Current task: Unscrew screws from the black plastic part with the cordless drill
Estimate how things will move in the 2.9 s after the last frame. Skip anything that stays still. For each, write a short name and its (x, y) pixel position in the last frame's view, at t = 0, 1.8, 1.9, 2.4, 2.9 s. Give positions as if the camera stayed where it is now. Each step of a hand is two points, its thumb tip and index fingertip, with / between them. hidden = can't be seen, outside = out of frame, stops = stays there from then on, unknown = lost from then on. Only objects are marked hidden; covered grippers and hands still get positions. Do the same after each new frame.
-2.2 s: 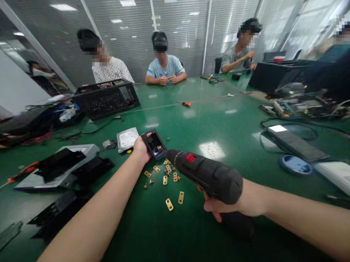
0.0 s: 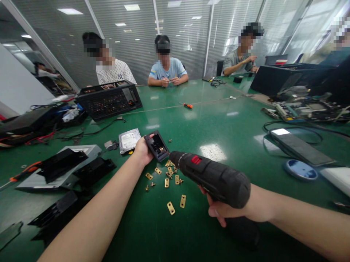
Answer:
right hand: (207, 224)/(183, 184) (209, 228)/(194, 205) (209, 227)/(192, 203) unknown

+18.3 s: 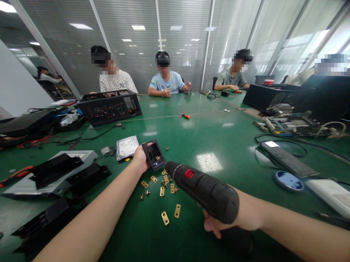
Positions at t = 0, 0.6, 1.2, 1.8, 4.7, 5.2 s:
right hand: (206, 243)/(195, 222) (206, 242)/(200, 225) (206, 246)/(187, 220) (204, 245)/(179, 204) unknown

